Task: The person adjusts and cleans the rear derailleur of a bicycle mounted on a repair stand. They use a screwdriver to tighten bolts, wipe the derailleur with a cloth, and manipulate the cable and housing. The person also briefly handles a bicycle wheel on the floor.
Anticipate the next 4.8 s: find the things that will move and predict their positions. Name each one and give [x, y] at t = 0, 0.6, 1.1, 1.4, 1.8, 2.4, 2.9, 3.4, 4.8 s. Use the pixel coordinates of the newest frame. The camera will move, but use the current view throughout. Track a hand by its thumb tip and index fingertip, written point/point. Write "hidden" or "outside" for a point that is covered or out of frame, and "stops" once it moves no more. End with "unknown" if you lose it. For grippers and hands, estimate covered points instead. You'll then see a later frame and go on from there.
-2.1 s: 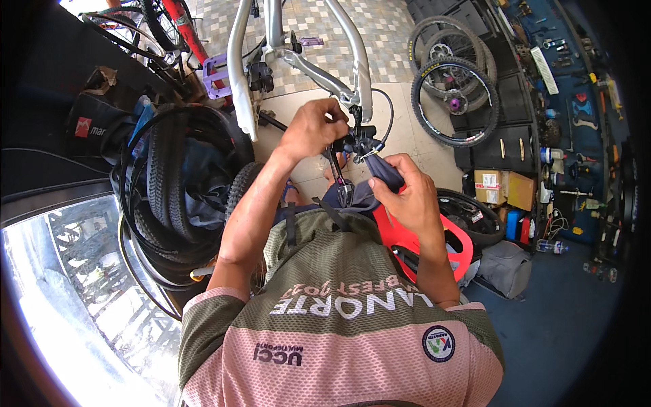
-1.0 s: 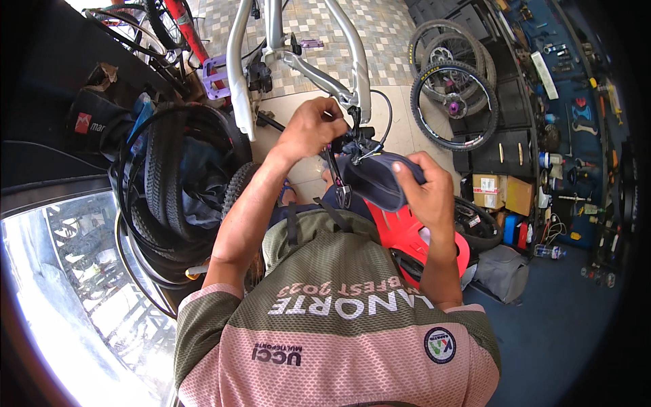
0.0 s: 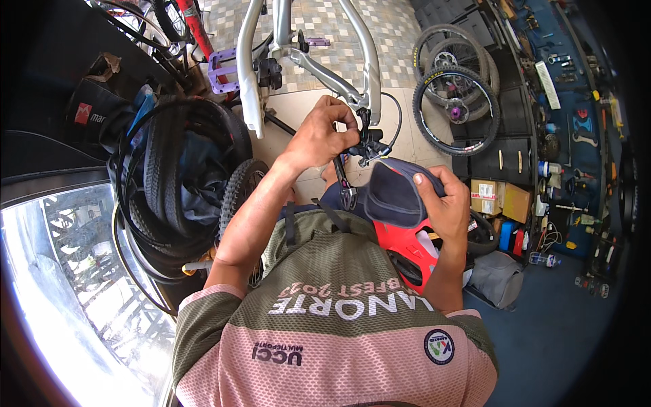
dark blue-grey cloth: [397, 191] [390, 183] [389, 182] [398, 188] [394, 188] [407, 205] [374, 186] [346, 196] [383, 144]
left hand: [350, 130]/[347, 126] [340, 121]/[337, 117] [341, 119]/[335, 113] [351, 131]/[346, 124] [347, 125]/[343, 119] [340, 137]/[337, 127] [333, 187]/[332, 176] [343, 208]/[340, 207] [338, 186]/[329, 168]
right hand: [411, 174]/[415, 176] [396, 165]/[399, 167] [394, 165]/[397, 168] [411, 169]/[412, 174] [403, 169]/[405, 173] [423, 189]/[426, 194] [380, 186]/[381, 187] [367, 186]/[361, 191] [376, 150]/[372, 142]

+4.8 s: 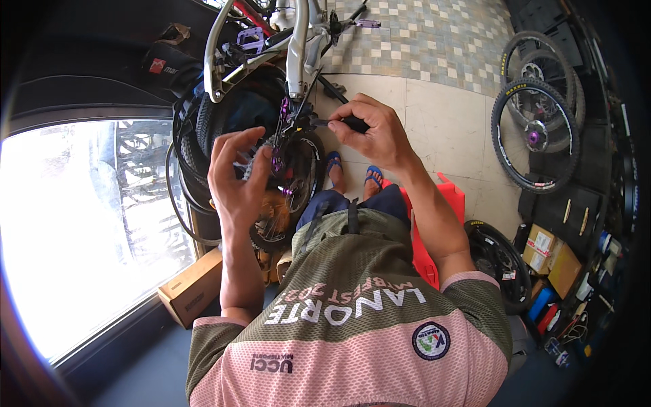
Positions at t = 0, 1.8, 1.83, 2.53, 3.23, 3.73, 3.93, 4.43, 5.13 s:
dark blue-grey cloth: [348, 123] [338, 160] [334, 159] [329, 155] [317, 158] [313, 153] [306, 157] [312, 155] [310, 153]
left hand: [267, 151]/[260, 132] [304, 143]/[291, 124] [304, 143]/[291, 124] [300, 138]/[289, 123] [296, 138]/[283, 126] [291, 139]/[278, 127] [289, 139]/[277, 128] [289, 141]/[277, 128] [281, 150]/[273, 130]
right hand: [334, 128]/[335, 120] [324, 130]/[326, 122] [323, 128]/[325, 120] [317, 132]/[313, 124] [320, 131]/[323, 122] [319, 130]/[319, 123] [305, 127]/[311, 117] [309, 129]/[312, 120] [306, 128]/[307, 122]

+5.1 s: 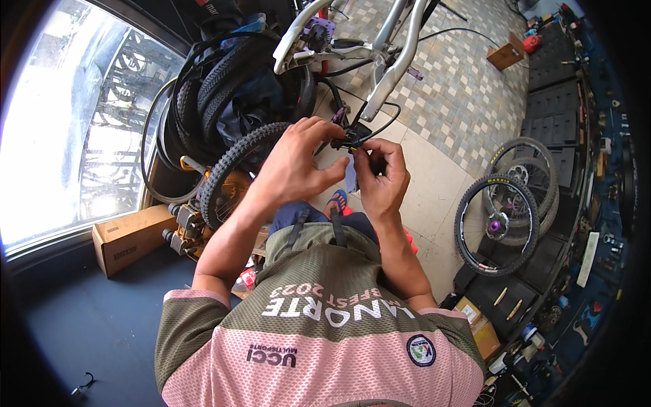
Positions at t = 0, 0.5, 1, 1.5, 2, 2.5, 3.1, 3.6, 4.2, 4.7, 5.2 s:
dark blue-grey cloth: [354, 173] [356, 172] [372, 164] [370, 160] [363, 160] [372, 165] [363, 168] [368, 161] [365, 167] [369, 173] [394, 215]
left hand: [337, 159]/[336, 136] [341, 150]/[341, 130] [339, 138]/[338, 130] [335, 143]/[328, 132] [331, 124]/[321, 120] [314, 109]/[321, 117] [295, 94]/[304, 110] [308, 87]/[309, 107] [342, 111]/[336, 129] [303, 91]/[310, 104] [299, 108]/[306, 119]
right hand: [360, 149]/[367, 145] [358, 150]/[367, 145] [355, 150]/[365, 143] [355, 147]/[364, 140] [353, 161]/[366, 150] [369, 179]/[377, 162] [358, 170]/[368, 165] [370, 152]/[378, 170] [371, 165]/[372, 179] [378, 163]/[380, 176] [396, 208]/[401, 213]

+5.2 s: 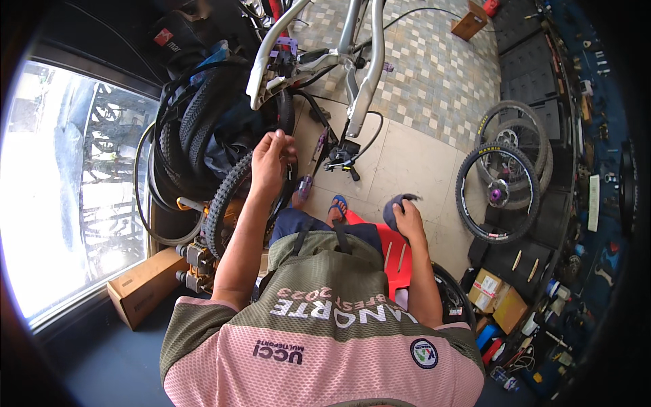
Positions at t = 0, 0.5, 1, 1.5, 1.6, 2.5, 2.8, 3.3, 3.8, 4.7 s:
dark blue-grey cloth: [395, 211] [320, 199] [311, 189] [359, 160] [363, 157] [340, 151] [267, 133] [388, 121] [436, 121] [535, 166]
left hand: [279, 132]/[288, 141] [323, 183]/[325, 190] [300, 171]/[307, 176] [348, 185]/[361, 166] [350, 186]/[363, 167] [319, 146]/[320, 146] [247, 98]/[253, 106] [350, 168]/[342, 170] [445, 121]/[437, 131] [538, 156]/[535, 159]
right hand: [395, 203]/[400, 207] [321, 208]/[330, 209] [319, 200]/[321, 207] [359, 197]/[361, 189] [360, 190]/[362, 188] [346, 192]/[354, 184] [385, 163]/[390, 160] [489, 184]/[489, 183] [511, 203]/[509, 206] [561, 212]/[563, 213]

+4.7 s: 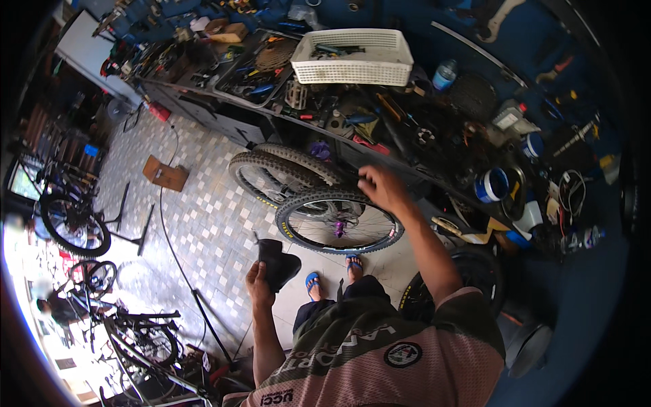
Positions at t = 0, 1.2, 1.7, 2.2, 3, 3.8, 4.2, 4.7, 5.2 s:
dark blue-grey cloth: [277, 265] [230, 395] outside outside outside outside outside outside outside
blue-handled screwdriver: hidden [228, 379] [212, 402] outside outside outside outside outside hidden
left hand: [262, 261]/[268, 260] [212, 393]/[206, 388] outside outside outside outside outside outside outside
right hand: [360, 183]/[363, 173] [232, 381]/[218, 384] [216, 405]/outside outside outside outside outside outside outside

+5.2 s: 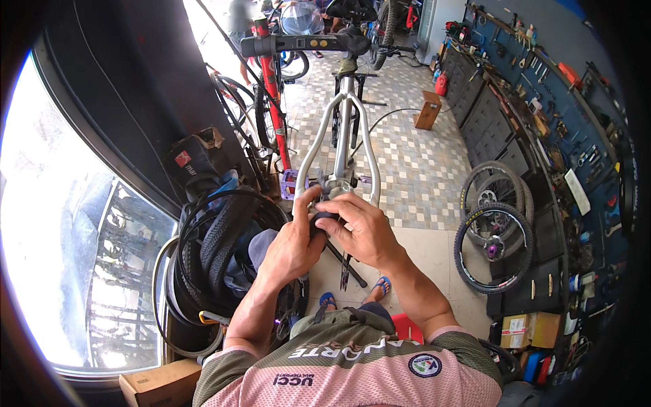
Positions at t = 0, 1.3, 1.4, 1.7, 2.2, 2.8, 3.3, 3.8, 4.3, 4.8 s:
dark blue-grey cloth: [317, 226] [324, 238] [323, 239] [329, 220] [337, 222] [349, 207] [337, 236] [297, 222] stops
left hand: [318, 233]/[313, 193] [323, 224]/[326, 207] [327, 224]/[329, 202] [341, 226]/[332, 217] [332, 239]/[331, 218] [342, 221]/[360, 193] [325, 241]/[344, 227] [333, 262]/[348, 246] [339, 264]/[347, 252] [347, 258]/[343, 255]
right hand: [319, 224]/[320, 208] [341, 229]/[345, 219] [338, 230]/[341, 220] [354, 217]/[359, 212] [352, 212]/[366, 221] [368, 195]/[370, 211] [416, 216]/[413, 228] [397, 244]/[396, 252] [381, 248]/[381, 245] [382, 243]/[380, 243]

